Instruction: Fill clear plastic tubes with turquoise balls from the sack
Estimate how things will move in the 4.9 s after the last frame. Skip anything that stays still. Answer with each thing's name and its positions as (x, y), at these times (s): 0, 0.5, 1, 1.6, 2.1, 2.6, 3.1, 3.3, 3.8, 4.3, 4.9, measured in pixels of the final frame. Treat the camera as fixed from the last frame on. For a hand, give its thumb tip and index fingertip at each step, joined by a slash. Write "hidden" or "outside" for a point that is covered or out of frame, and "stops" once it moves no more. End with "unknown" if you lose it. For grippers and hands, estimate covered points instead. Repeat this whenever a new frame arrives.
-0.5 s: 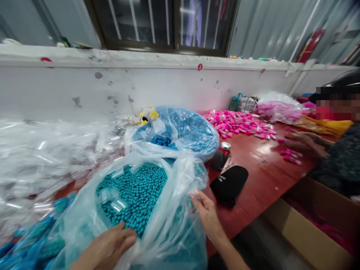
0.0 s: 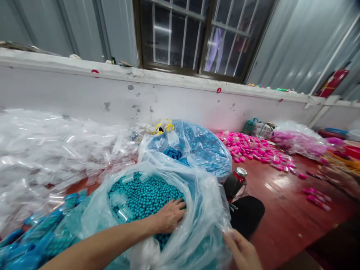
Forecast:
clear plastic sack of turquoise balls: (152, 218) (148, 245) (148, 245) (148, 245) (148, 245) (147, 253) (139, 255) (136, 242) (144, 245) (150, 240) (145, 256)
left hand: (186, 223)/(189, 217) (174, 219)/(179, 216) (148, 251)/(160, 235) (135, 265)/outside (143, 269)/outside outside (140, 237)/(138, 222) (141, 192)/(136, 181) outside/(133, 255) outside/(134, 258) outside
right hand: (224, 238)/(221, 238) (182, 209)/(176, 210) (169, 225)/(167, 218) (161, 254)/(161, 251) (159, 263)/(154, 244) outside (172, 206)/(172, 209) (176, 169)/(174, 169) (156, 267)/(156, 228) outside outside/(149, 264)

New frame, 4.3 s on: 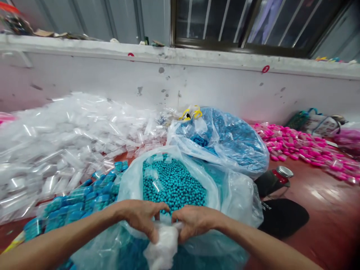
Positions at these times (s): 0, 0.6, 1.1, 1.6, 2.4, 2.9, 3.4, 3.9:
clear plastic sack of turquoise balls: (180, 210) (177, 220) (175, 204) (175, 197) (171, 214) (171, 219) (172, 210) (173, 212)
left hand: (154, 250)/(168, 220) (158, 230)/(164, 227) (165, 189)/(170, 182) (166, 191)/(163, 192) (161, 253)/(165, 234) outside unknown
right hand: (180, 248)/(173, 232) (190, 245)/(181, 228) (190, 191)/(189, 193) (195, 181)/(194, 186) outside outside outside/(182, 261) outside

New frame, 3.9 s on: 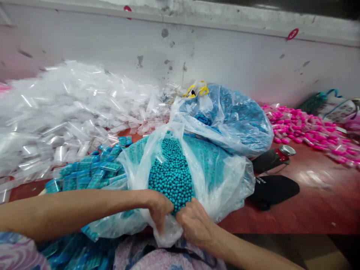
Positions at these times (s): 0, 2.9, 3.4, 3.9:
clear plastic sack of turquoise balls: (174, 181) (185, 161) stops
plastic bag of blue caps: (223, 120) (223, 120) (219, 117) (214, 125)
left hand: (160, 235)/(166, 218) (174, 183)/(182, 180) (206, 119)/(209, 118) (195, 122)/(194, 121)
right hand: (183, 222)/(182, 225) (187, 168)/(182, 159) (214, 118)/(208, 119) (235, 113)/(238, 111)

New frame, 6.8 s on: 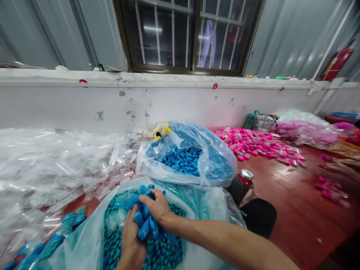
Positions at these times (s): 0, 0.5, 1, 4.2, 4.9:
clear plastic sack of turquoise balls: (152, 232) (152, 232) (152, 232) (152, 232) (143, 266)
handful of blue caps: (146, 214) (175, 202) (165, 204) hidden hidden
handful of blue caps: hidden hidden hidden (163, 206) (150, 233)
right hand: (142, 191)/(144, 191) (172, 189)/(169, 189) (174, 231)/(168, 209) (164, 197)/(162, 203) (172, 205)/(168, 207)

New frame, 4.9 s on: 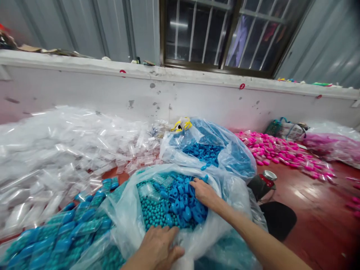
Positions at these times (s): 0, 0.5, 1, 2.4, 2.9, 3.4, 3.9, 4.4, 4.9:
clear plastic sack of turquoise balls: (177, 221) (172, 227) (171, 224) (180, 228) stops
handful of blue caps: (184, 199) (180, 190) (183, 187) stops
clear plastic tube: hidden hidden hidden (160, 210) (170, 211) (170, 210) (170, 210) (173, 210) (174, 210)
blue tube cap: hidden hidden hidden hidden hidden (181, 187) (176, 195) (174, 202) (174, 201)
left hand: (181, 244)/(180, 232) (169, 241)/(166, 256) (164, 256)/(165, 260) (158, 218)/(163, 212) (178, 212)/(175, 212) unknown
right hand: (194, 187)/(189, 188) (188, 192)/(183, 185) (166, 226)/(161, 215) (183, 198)/(181, 200) (177, 195)/(178, 194) (184, 193)/(180, 194) (178, 196)/(174, 197) (177, 199)/(175, 200) (174, 198)/(177, 203)

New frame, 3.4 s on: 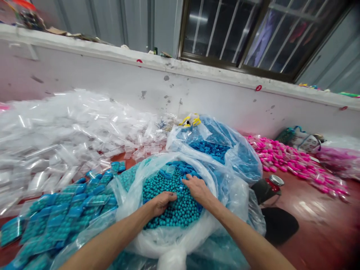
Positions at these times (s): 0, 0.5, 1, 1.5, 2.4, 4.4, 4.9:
blue tube cap: (185, 178) (179, 185) (178, 190) (178, 189) (178, 190) hidden hidden
right hand: (187, 184)/(184, 185) (182, 186)/(178, 186) (181, 188)/(179, 189) (179, 186)/(181, 192) (183, 192)/(180, 187) (170, 204)/(166, 204) (165, 208)/(164, 209)

